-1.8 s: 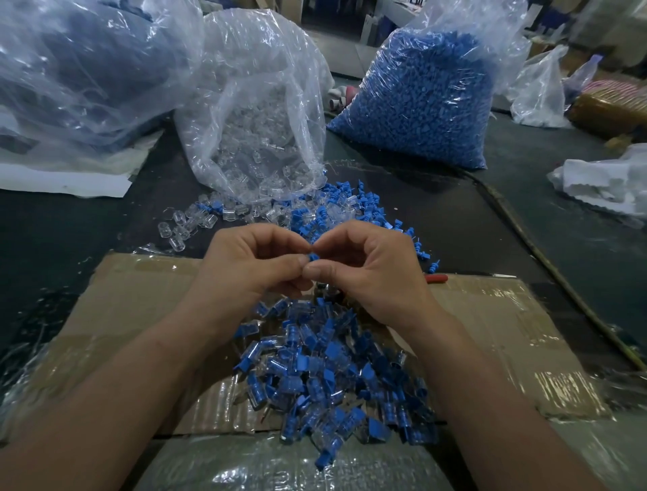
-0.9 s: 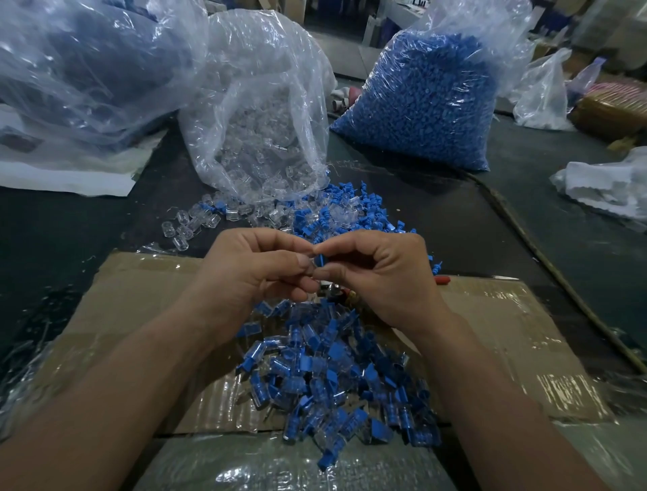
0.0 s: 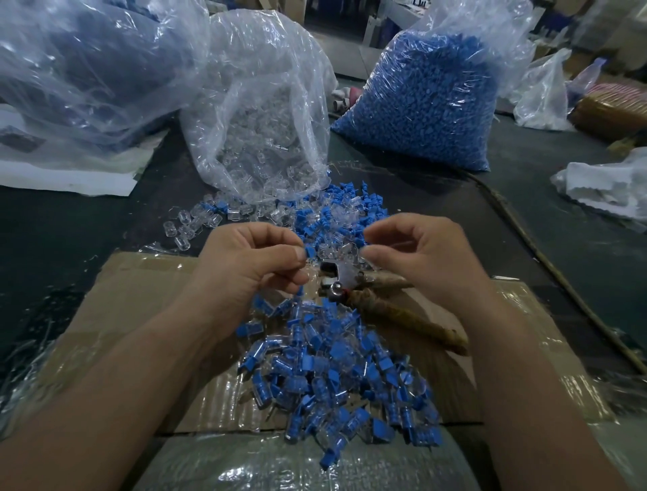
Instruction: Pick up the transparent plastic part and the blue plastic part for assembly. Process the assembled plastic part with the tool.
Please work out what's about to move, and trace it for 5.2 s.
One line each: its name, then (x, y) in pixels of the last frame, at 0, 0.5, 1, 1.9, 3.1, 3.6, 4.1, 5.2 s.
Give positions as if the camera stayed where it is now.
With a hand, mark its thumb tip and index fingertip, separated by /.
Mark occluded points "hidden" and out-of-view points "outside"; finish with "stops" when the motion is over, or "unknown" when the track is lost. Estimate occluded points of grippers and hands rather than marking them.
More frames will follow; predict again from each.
pliers with taped handle: (371, 296) (370, 296) (372, 273) (342, 254) (358, 273) (366, 285) (365, 297) (368, 300)
blue and clear plastic assembly: (308, 252) (302, 248) (301, 246) (290, 231) (290, 271) hidden hidden hidden
left hand: (306, 261)/(304, 254) (298, 256)/(297, 246) (294, 254)/(296, 244) (286, 236)/(289, 228) (281, 272)/(290, 262) (280, 253)/(284, 257) (298, 254)/(311, 234) (289, 243)/(296, 226)
right hand: (354, 255)/(356, 235) (374, 326)/(363, 271) (382, 284)/(372, 275) (340, 277)/(342, 251) (361, 290)/(351, 260) (364, 306)/(356, 265) (356, 308)/(353, 272) (375, 255)/(360, 244)

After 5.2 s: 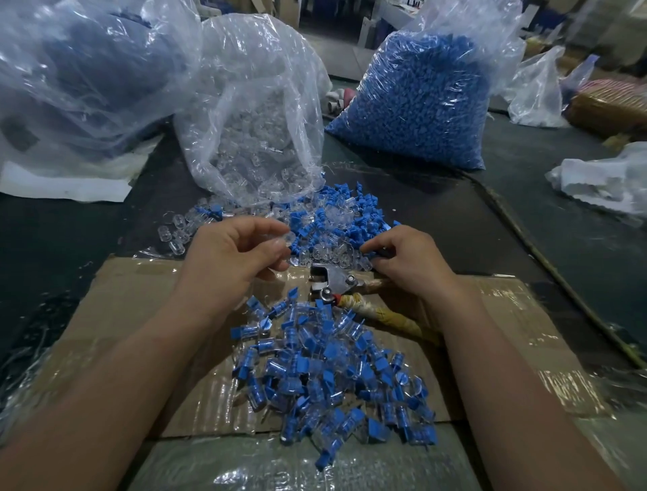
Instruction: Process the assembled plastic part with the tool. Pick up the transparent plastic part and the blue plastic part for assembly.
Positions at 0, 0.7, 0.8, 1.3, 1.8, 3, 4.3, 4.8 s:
pliers with taped handle: (364, 301) (364, 301) (364, 301) (364, 301) (364, 301) (364, 301) (357, 275) (347, 243)
transparent plastic part: (288, 240) (297, 248) (300, 249) (304, 259) (304, 259) (308, 267) (290, 246) (287, 237)
small blue plastic part: hidden (322, 244) (313, 248) (310, 255) (310, 258) (312, 266) (291, 242) (288, 234)
left hand: (284, 245)/(291, 228) (292, 253)/(297, 240) (297, 253)/(301, 241) (307, 258)/(317, 246) (310, 261)/(306, 254) (309, 273)/(306, 264) (286, 252)/(287, 244) (284, 242)/(283, 236)
right hand: (372, 255)/(356, 244) (319, 252)/(324, 244) (312, 255)/(316, 249) (299, 265)/(307, 257) (295, 275)/(301, 252) (309, 269)/(302, 249) (373, 286)/(363, 276) (352, 266)/(350, 249)

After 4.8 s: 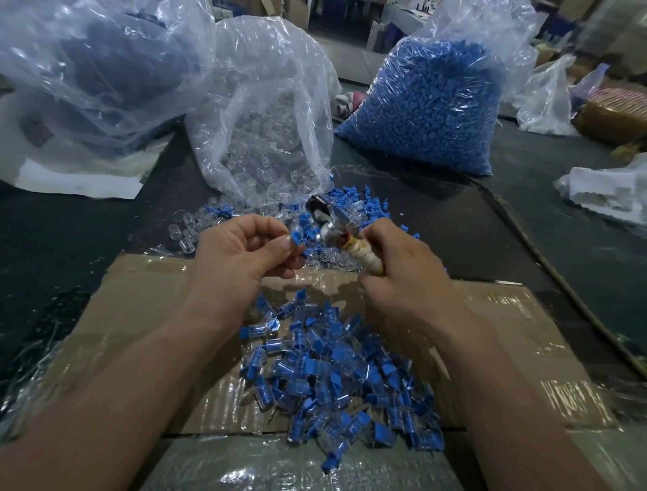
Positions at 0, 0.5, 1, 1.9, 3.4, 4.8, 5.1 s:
pliers with taped handle: (356, 247) (344, 256) (343, 260) (352, 270) (364, 297) stops
left hand: (294, 245)/(292, 238) (292, 238)/(293, 232) (292, 241)/(295, 236) (295, 250)/(294, 244) (274, 238)/(276, 198) (299, 260)/(305, 252) (296, 254)/(302, 245)
right hand: (359, 270)/(358, 252) (347, 281)/(347, 255) (340, 283)/(352, 276) (353, 286)/(346, 262) (353, 300)/(353, 266) (371, 239)/(363, 230) (376, 231)/(370, 231)

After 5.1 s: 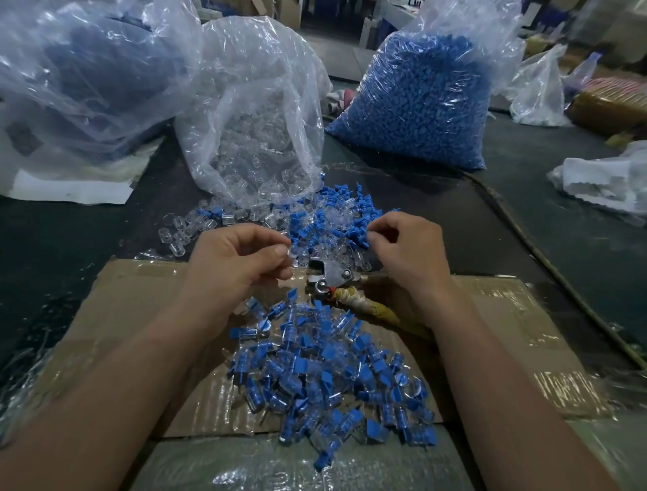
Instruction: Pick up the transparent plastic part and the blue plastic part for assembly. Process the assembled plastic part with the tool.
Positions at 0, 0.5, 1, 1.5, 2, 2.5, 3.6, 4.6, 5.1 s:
pliers with taped handle: (360, 299) (360, 299) (360, 299) (360, 299) (360, 299) (360, 299) (360, 268) (331, 256) (330, 258)
transparent plastic part: (292, 251) (295, 251) (298, 254) (297, 257) (303, 262) (296, 259) (287, 249) (280, 236) (278, 238)
small blue plastic part: hidden (306, 251) (304, 251) (302, 257) (307, 262) (299, 257) (288, 246) (279, 234) (276, 236)
left hand: (285, 253)/(291, 244) (295, 254)/(297, 242) (301, 257)/(303, 246) (300, 266)/(301, 260) (303, 269)/(304, 258) (292, 266)/(293, 258) (282, 253)/(283, 246) (278, 241)/(280, 233) (276, 242)/(279, 235)
right hand: (367, 228)/(361, 228) (310, 248)/(310, 251) (292, 259)/(303, 248) (296, 272)/(291, 241) (303, 270)/(298, 241) (326, 267)/(329, 242) (372, 279)/(362, 265) (322, 275)/(329, 257) (319, 273)/(326, 263)

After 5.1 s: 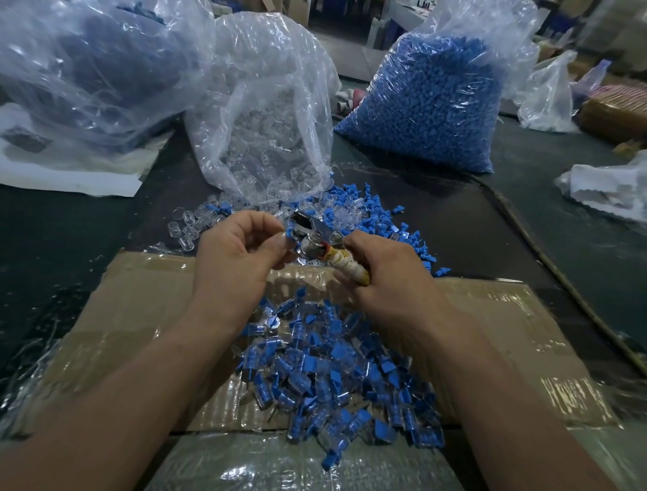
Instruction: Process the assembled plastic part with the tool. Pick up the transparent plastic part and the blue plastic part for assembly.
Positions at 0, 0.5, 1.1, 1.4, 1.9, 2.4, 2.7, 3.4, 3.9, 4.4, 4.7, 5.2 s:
pliers with taped handle: (341, 257) (339, 257) (363, 282) (364, 290) (369, 298) (383, 302) stops
transparent plastic part: (289, 236) (289, 234) (317, 302) hidden hidden hidden hidden hidden hidden hidden hidden hidden
small blue plastic part: (288, 234) (288, 232) (320, 302) hidden hidden hidden hidden hidden hidden hidden hidden hidden
transparent plastic part: hidden hidden hidden hidden hidden hidden hidden (283, 258) (288, 236) (317, 249) stops
small blue plastic part: hidden hidden hidden hidden hidden hidden hidden hidden hidden (316, 263) (315, 261) (332, 243)
left hand: (286, 239)/(292, 233) (286, 237)/(290, 232) (317, 295)/(323, 288) (307, 315)/(311, 318) (271, 239)/(283, 235) (307, 254)/(318, 235) (309, 249)/(319, 239) (292, 258)/(301, 246) (285, 239)/(284, 231) (315, 256)/(311, 245) (312, 255)/(311, 242) (310, 245)/(319, 238)
right hand: (328, 272)/(337, 262) (326, 270)/(331, 259) (356, 307)/(355, 275) (355, 319)/(355, 265) (359, 322)/(359, 271) (376, 323)/(375, 276) (377, 322)/(375, 277) (376, 323)/(376, 278) (373, 312)/(377, 279) (303, 273)/(317, 251) (311, 262)/(316, 260) (330, 246)/(342, 246)

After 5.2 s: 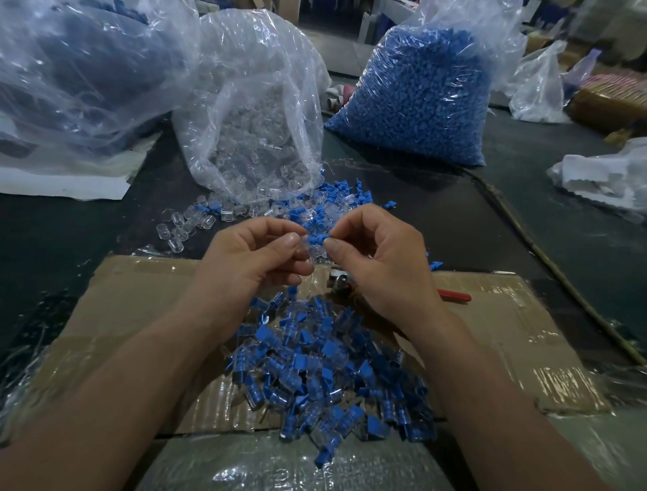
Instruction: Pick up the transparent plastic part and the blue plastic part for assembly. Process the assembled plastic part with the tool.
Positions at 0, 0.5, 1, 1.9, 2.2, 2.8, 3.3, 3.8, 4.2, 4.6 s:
pliers with taped handle: (374, 298) (374, 298) (374, 298) (374, 298) (374, 298) (374, 298) (377, 299) (379, 274) (378, 243) (338, 251)
transparent plastic part: (303, 242) (306, 249) (304, 252) (303, 262) (307, 260) (306, 264) (294, 251) (293, 248) (290, 242) (286, 235)
small blue plastic part: (319, 240) (315, 249) (310, 254) (307, 262) (312, 259) (311, 263) (297, 248) (295, 245) (291, 240) (285, 232)
left hand: (297, 243)/(307, 235) (303, 244)/(302, 244) (303, 241)/(301, 246) (305, 268)/(301, 255) (301, 266)/(309, 257) (307, 270)/(305, 261) (292, 256)/(290, 248) (291, 256)/(289, 246) (284, 251)/(286, 242) (282, 240)/(281, 232)
right hand: (318, 243)/(329, 242) (307, 255)/(323, 251) (299, 272)/(293, 239) (300, 273)/(296, 248) (310, 266)/(306, 242) (304, 274)/(303, 249) (380, 329)/(374, 274) (378, 291)/(380, 285) (385, 266)/(388, 259) (340, 275)/(342, 253)

